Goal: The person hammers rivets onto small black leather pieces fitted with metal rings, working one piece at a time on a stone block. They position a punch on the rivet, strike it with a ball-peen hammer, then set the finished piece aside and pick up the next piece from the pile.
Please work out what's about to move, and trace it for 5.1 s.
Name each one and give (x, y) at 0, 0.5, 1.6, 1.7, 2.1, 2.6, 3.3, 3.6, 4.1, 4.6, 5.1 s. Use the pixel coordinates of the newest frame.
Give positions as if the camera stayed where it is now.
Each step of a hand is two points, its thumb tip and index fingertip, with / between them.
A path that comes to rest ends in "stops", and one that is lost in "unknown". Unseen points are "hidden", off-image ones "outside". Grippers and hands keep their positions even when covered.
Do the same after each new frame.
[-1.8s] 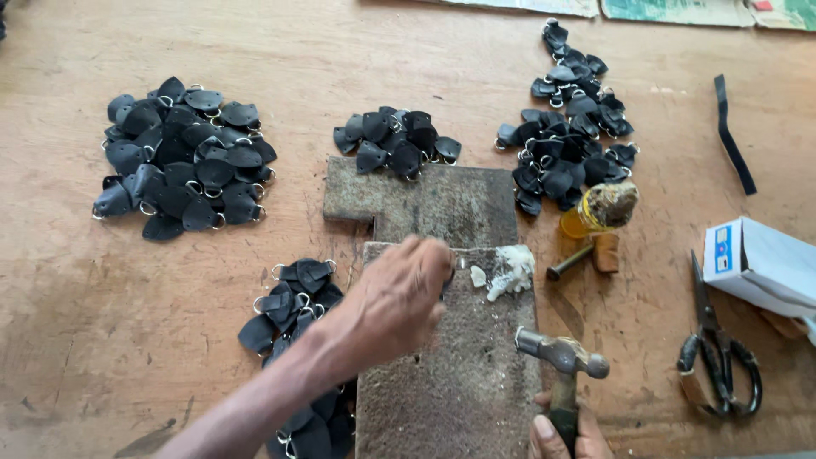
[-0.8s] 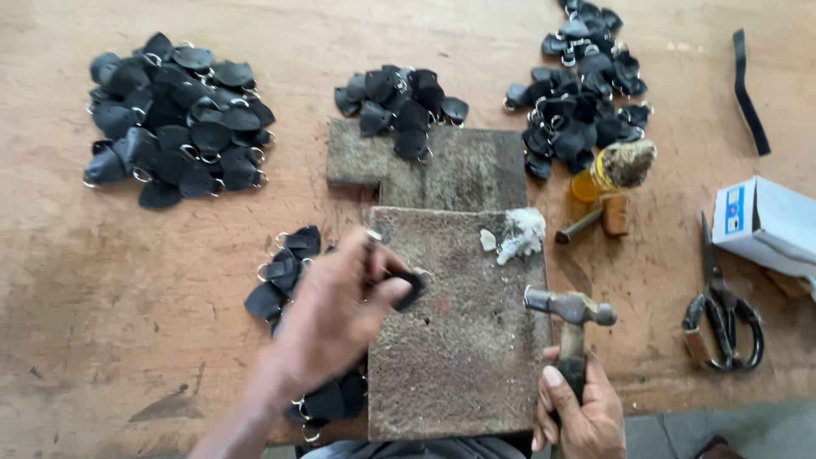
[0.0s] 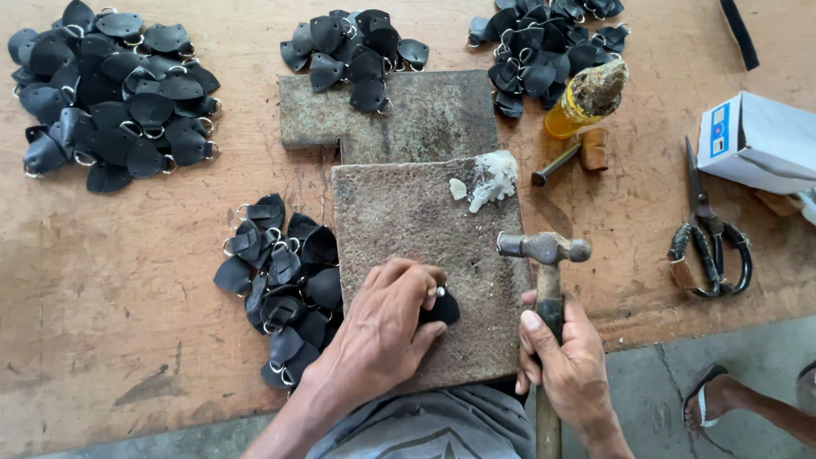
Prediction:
ball-peen hammer: (549, 301) (548, 304) (549, 311) (550, 311) (548, 310) (595, 378) (674, 452) outside (709, 448) (625, 413) (652, 422)
slim metal punch: (435, 293) (375, 289) (447, 329) (449, 331) (454, 338) (458, 338) (479, 351) (485, 351) (487, 354) (458, 327) (444, 348)
black leather piece with ring: (440, 309) (449, 331) stops
left hand: (441, 333)/(428, 291) (403, 320)/(385, 283) (467, 351)/(458, 339) (468, 350)/(459, 337) (469, 354)/(463, 345) (465, 356)/(462, 354) (458, 365)/(474, 349) (469, 364)/(477, 349) (475, 365)/(481, 350) (475, 348)/(457, 346) (458, 368)/(459, 362)
right hand: (530, 318)/(525, 302) (528, 320)/(524, 305) (525, 328)/(523, 312) (525, 328)/(523, 312) (525, 328)/(523, 313) (582, 397)/(567, 366) outside/(639, 412) outside outside/(665, 420) (614, 448)/(609, 406) (634, 444)/(616, 397)

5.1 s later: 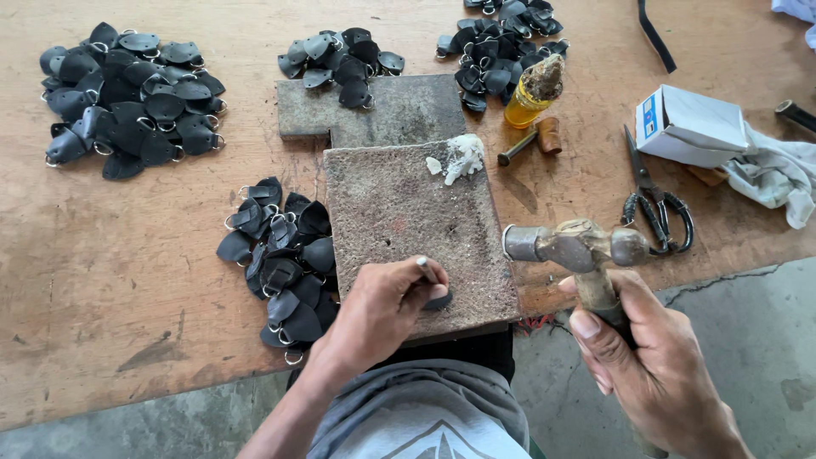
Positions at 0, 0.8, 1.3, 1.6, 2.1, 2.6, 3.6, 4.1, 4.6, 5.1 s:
ball-peen hammer: (602, 306) (736, 363) (591, 301) (612, 301) (600, 313) (595, 313) (584, 316) (622, 319) (502, 303) (518, 278)
slim metal punch: (427, 270) (462, 284) (431, 250) (437, 268) (397, 232) (397, 259) (415, 263) (422, 263) (412, 253) (401, 245)
black leather piece with ring: (439, 298) (448, 299) (454, 300) (445, 288) (431, 270) stops
left hand: (440, 286)/(440, 282) (446, 293)/(457, 284) (451, 272)/(433, 267) (428, 280)/(435, 275) (423, 253)/(407, 255) (421, 277)/(412, 272) (422, 278)/(415, 272) (422, 279)/(419, 274) (422, 281)/(423, 276) (421, 261)/(401, 259)
right hand: (589, 324)/(573, 295) (647, 351)/(628, 321) (576, 321)/(558, 289) (590, 318)/(574, 288) (579, 327)/(566, 293) (577, 328)/(561, 297) (565, 330)/(550, 296) (605, 337)/(587, 293) (520, 328)/(516, 293) (501, 288)/(494, 281)

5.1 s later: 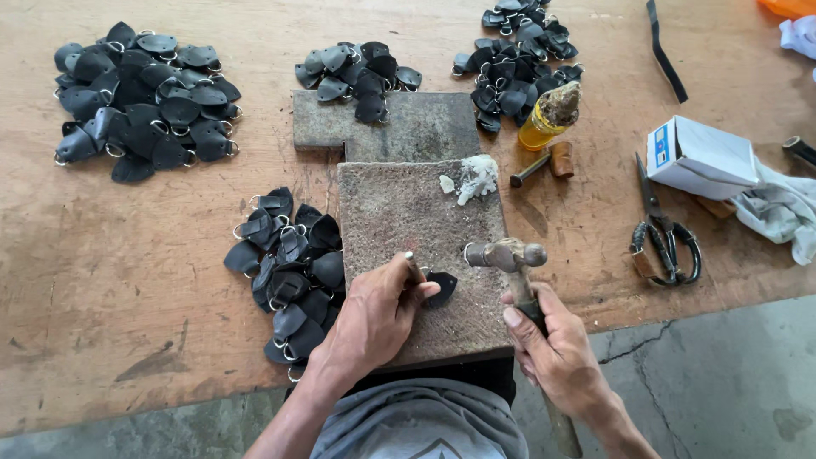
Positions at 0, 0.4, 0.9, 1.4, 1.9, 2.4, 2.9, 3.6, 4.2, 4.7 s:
ball-peen hammer: (528, 306) (530, 298) (533, 300) (542, 318) (754, 388) (565, 305) (536, 304) (538, 304) (539, 304) (578, 331)
slim metal punch: (414, 268) (389, 267) (430, 267) (433, 280) (461, 302) (416, 257) (424, 258) (484, 155) (455, 222) (430, 265)
left hand: (434, 285)/(413, 283) (408, 281)/(398, 270) (437, 284)/(433, 271) (427, 295)/(438, 277) (430, 311)/(453, 292) (434, 274)/(419, 271) (435, 274)/(427, 269) (483, 158)/(488, 153) (466, 237)/(468, 236) (432, 283)/(432, 275)
right hand: (511, 315)/(503, 307) (519, 307)/(506, 301) (524, 309)/(512, 301) (534, 329)/(523, 316) (589, 377)/(562, 341) (549, 318)/(536, 302) (525, 312)/(515, 301) (524, 311)/(514, 301) (526, 315)/(517, 303) (561, 340)/(550, 322)

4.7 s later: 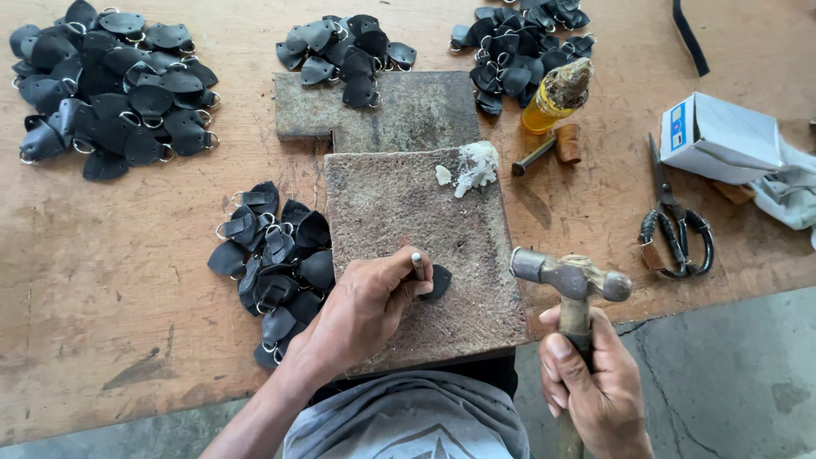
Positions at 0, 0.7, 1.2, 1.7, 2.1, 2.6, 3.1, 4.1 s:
ball-peen hammer: (575, 333) (759, 438) (546, 320) (528, 309) stops
slim metal punch: (418, 266) (445, 295) (396, 242) (408, 265) (410, 267) (381, 283) (413, 279) (429, 290)
black leather piece with ring: (435, 282) (435, 282) (435, 282) (426, 284) (426, 283) (434, 315) stops
left hand: (421, 285)/(420, 277) (413, 307)/(443, 286) (406, 272)/(408, 255) (419, 314)/(401, 279) (421, 317)/(415, 265) (423, 337)/(390, 289) (428, 306)/(421, 298) (439, 310)/(425, 303)
right hand: (556, 342)/(546, 322) (634, 388)/(594, 364) (526, 334)/(519, 313) (512, 318)/(503, 308) stops

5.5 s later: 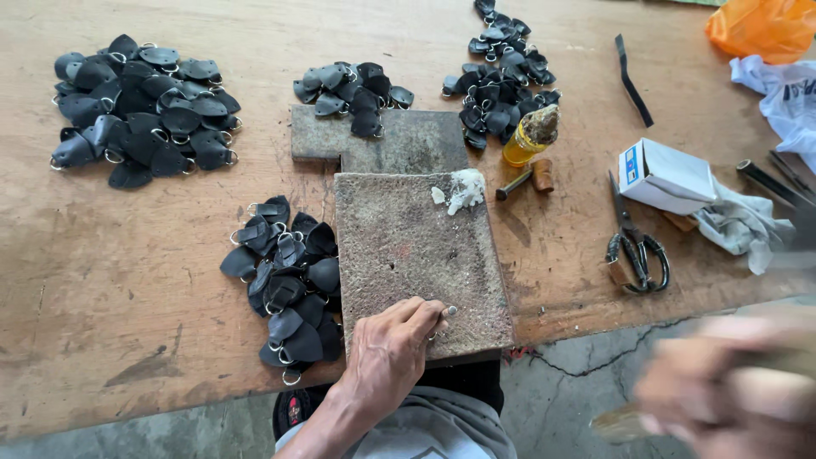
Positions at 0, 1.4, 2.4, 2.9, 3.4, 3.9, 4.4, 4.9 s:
ball-peen hammer: (739, 376) (553, 308) (517, 300) (523, 303) (526, 306) (535, 323) (536, 322) (530, 309)
slim metal punch: (446, 314) (402, 281) (383, 241) (385, 264) (402, 274) (358, 231) (317, 193) (398, 250)
black leather piece with ring: hidden (437, 312) (394, 285) (391, 283) (412, 282) (382, 148) (374, 142) (374, 142)
black leather piece with ring: hidden hidden hidden hidden hidden hidden (320, 208) (399, 235)
left hand: (441, 323)/(441, 312) (416, 288)/(418, 290) (402, 259)/(377, 263) (415, 292)/(382, 256) (419, 289)/(403, 256) (386, 146)/(370, 112) (321, 230)/(308, 200) (387, 254)/(381, 240)
right hand: (631, 407)/(645, 383) (531, 324)/(524, 301) (503, 312)/(496, 304) (510, 313)/(501, 306) (512, 318)/(504, 310) (513, 337)/(513, 324) (513, 332)/(517, 321) (511, 326)/(509, 313)

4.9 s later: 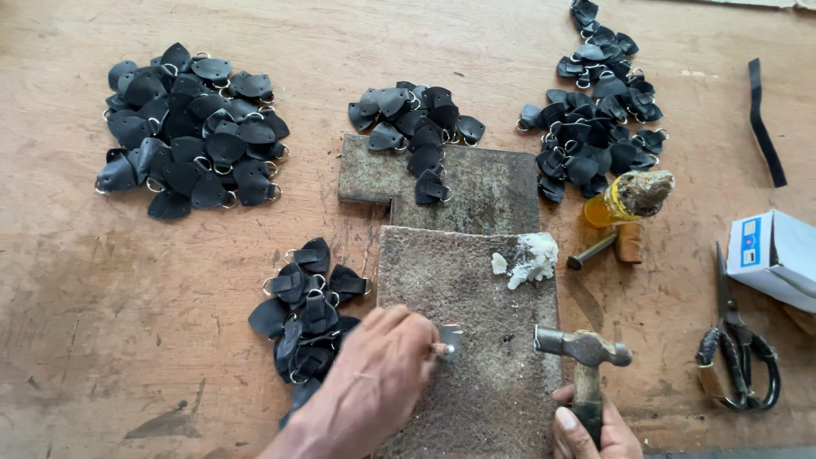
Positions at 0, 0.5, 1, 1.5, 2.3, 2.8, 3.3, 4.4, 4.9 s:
ball-peen hammer: (587, 400) (586, 404) (586, 407) (587, 411) (587, 413) outside hidden (584, 447) outside
slim metal punch: (442, 348) (415, 305) (492, 363) (431, 362) (485, 415) (488, 418) (504, 426) (438, 416) (456, 410)
black leather piece with ring: (446, 342) (487, 374) (482, 400) (474, 429) stops
left hand: (428, 347)/(423, 335) (406, 305)/(411, 301) (474, 421)/(473, 371) (474, 423)/(457, 387) (494, 435)/(485, 428) (479, 434)/(483, 431) (494, 436)/(497, 424) (457, 440)/(452, 425) (467, 435)/(461, 425)
right hand: (561, 416)/(560, 397) (561, 417)/(554, 399) (562, 421)/(555, 402) (563, 422)/(554, 406) (565, 426)/(553, 410) outside/(565, 452) unknown

